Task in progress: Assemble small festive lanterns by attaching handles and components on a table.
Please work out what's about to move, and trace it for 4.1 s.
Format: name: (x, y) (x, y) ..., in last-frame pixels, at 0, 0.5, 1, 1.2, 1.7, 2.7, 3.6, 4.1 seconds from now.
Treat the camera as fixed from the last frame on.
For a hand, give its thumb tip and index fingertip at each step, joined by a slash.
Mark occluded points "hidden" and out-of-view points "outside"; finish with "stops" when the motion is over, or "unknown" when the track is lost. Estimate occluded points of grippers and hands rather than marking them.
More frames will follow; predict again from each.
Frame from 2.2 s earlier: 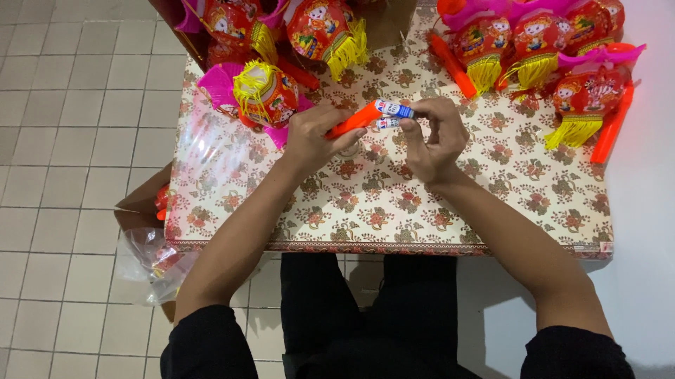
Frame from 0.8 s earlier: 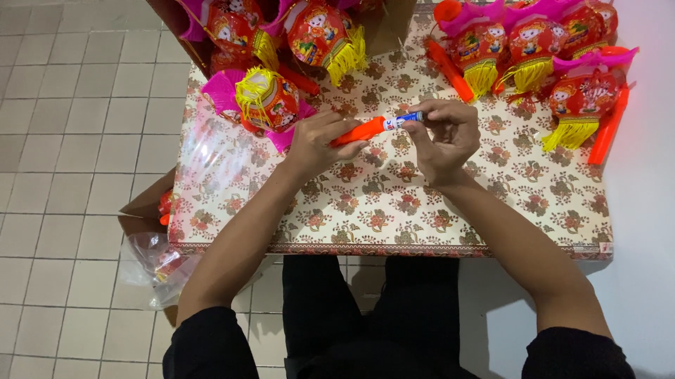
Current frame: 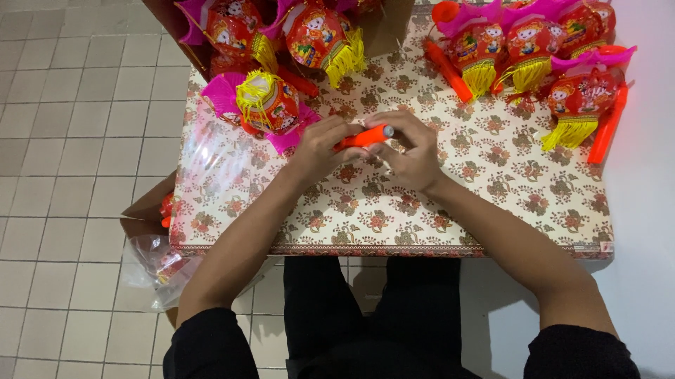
orange tube handle: (365, 137) (395, 127) (384, 128) (382, 128) (380, 135) (378, 122) (375, 124) (385, 135)
left hand: (368, 149)/(362, 134) (355, 130)/(370, 101) (362, 135)/(362, 118) (364, 139)/(365, 123) (370, 144)/(371, 130) (359, 127)/(360, 115) (360, 129)/(359, 118) (370, 141)/(368, 127)
right hand: (370, 146)/(371, 124) (405, 124)/(392, 98) (374, 134)/(380, 117) (377, 132)/(380, 124) (375, 137)/(375, 124) (386, 118)/(394, 127) (374, 127)/(377, 118) (385, 126)/(385, 152)

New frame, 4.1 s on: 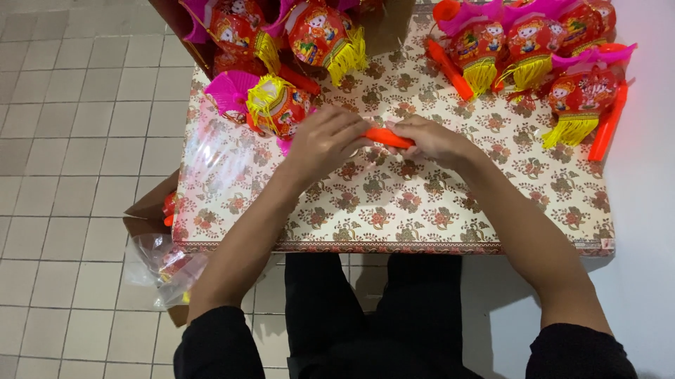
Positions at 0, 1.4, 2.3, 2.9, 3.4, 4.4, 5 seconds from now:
red lantern with pink roof and yellow tassel: (281, 107) (331, 96) (335, 110) (337, 108) (330, 108) stops
orange tube handle: (388, 137) (426, 84) (417, 85) (406, 103) (378, 125) stops
left hand: (373, 143)/(371, 129) (299, 86)/(300, 102) (338, 101)/(307, 92) (342, 99)/(315, 102) (372, 132)/(365, 112) (371, 133)/(361, 111) (370, 135)/(356, 114)
right hand: (388, 128)/(387, 153) (434, 86)/(417, 102) (423, 85)/(416, 106) (399, 108)/(404, 108) (375, 129)/(379, 120) (375, 129)/(377, 116) (375, 136)/(376, 110)

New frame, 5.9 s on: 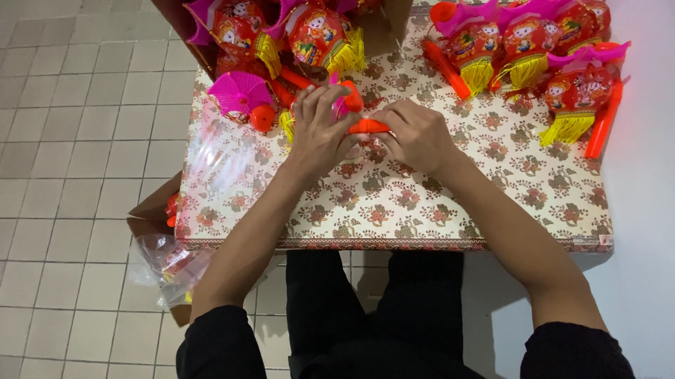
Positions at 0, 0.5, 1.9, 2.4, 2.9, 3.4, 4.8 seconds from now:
red lantern with pink roof and yellow tassel: (324, 111) (323, 111) (317, 110) (314, 109) (315, 109) (314, 110) (309, 111)
blue and white battery: hidden hidden (361, 127) (339, 150) stops
left hand: (370, 136)/(356, 117) (369, 138)/(355, 121) (349, 116)/(339, 111) (353, 120)/(351, 104) (353, 120)/(351, 104) (353, 120)/(349, 107) (366, 137)/(363, 123)
right hand: (372, 133)/(376, 118) (370, 135)/(372, 120) (370, 134)/(373, 122) (357, 144)/(357, 146) (357, 145)/(363, 139) (349, 153)/(352, 153) (371, 137)/(370, 127)

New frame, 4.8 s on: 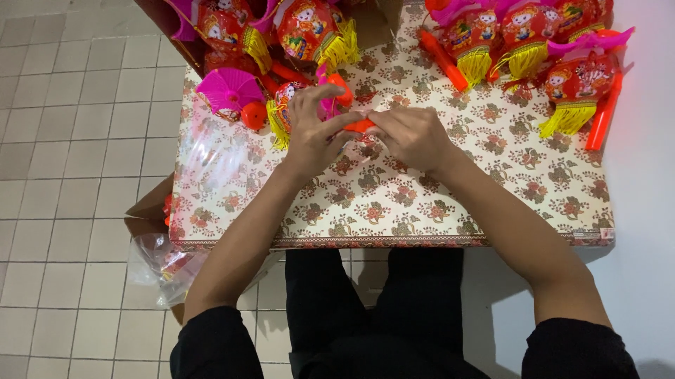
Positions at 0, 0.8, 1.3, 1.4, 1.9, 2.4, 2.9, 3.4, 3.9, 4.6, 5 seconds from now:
orange tube handle: (366, 125) (374, 116) (373, 112) (374, 114) (385, 113) (385, 112) (383, 111) (380, 111) (377, 122) (382, 102) (398, 77)
left hand: (364, 130)/(360, 116) (353, 118)/(351, 104) (348, 114)/(348, 98) (352, 118)/(348, 99) (357, 119)/(353, 103) (356, 119)/(352, 103) (354, 118)/(349, 104) (356, 116)/(351, 104) (363, 129)/(361, 117) (330, 97)/(325, 70) (323, 128)/(308, 70)
right hand: (368, 131)/(367, 120) (375, 126)/(375, 106) (382, 118)/(384, 108) (387, 116)/(387, 109) (402, 115)/(403, 103) (408, 105)/(399, 102) (403, 98)/(406, 115) (397, 94)/(399, 108) (388, 108)/(395, 135) (392, 94)/(391, 119) (408, 77)/(396, 82)

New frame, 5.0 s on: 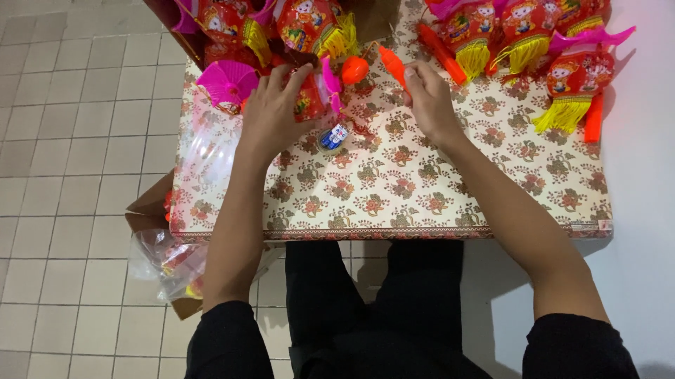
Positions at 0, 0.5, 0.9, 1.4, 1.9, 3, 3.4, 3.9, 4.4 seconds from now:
red lantern with pink roof and yellow tassel: (306, 97) (333, 91) (358, 89) (367, 76) (336, 85) (389, 90) (409, 78) (432, 88) (436, 73)
orange tube handle: (399, 72) (408, 66) (399, 84) (408, 71) (384, 65) hidden hidden (389, 65) (384, 67)
left hand: (324, 123)/(309, 66) (332, 105)/(316, 69) (365, 110)/(345, 70) (359, 91)/(351, 56) (306, 88)/(325, 55) (363, 85)/(369, 62) (363, 92)/(374, 78) (373, 102)/(373, 106) (387, 112)/(390, 122)
right hand: (408, 72)/(396, 77) (399, 80)/(406, 68) (407, 85)/(403, 66) (405, 87)/(400, 107) (393, 109)/(392, 112) (385, 115)/(388, 79) (426, 89)/(430, 48) (462, 87)/(445, 49) (474, 80)/(457, 45)

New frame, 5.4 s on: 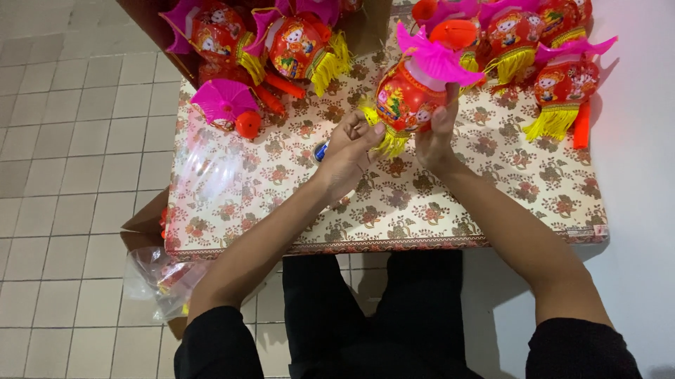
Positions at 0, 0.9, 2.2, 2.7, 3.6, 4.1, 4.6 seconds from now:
red lantern with pink roof and yellow tassel: (413, 95) (419, 88) (432, 72) (375, 96) (362, 110) (358, 118) (355, 111)
orange tube handle: hidden hidden hidden (442, 66) (424, 89) (416, 115) hidden
left hand: (383, 128)/(365, 127) (390, 134)/(391, 117) (379, 123)/(376, 118) (384, 133)/(349, 70) (360, 135)/(353, 71) (355, 139)/(354, 83) (342, 107)/(336, 65)
right hand: (434, 109)/(447, 70) (430, 114)/(447, 72) (440, 95)/(467, 60) (400, 119)/(401, 66) (389, 141)/(415, 59) (384, 168)/(389, 83) (369, 146)/(382, 102)

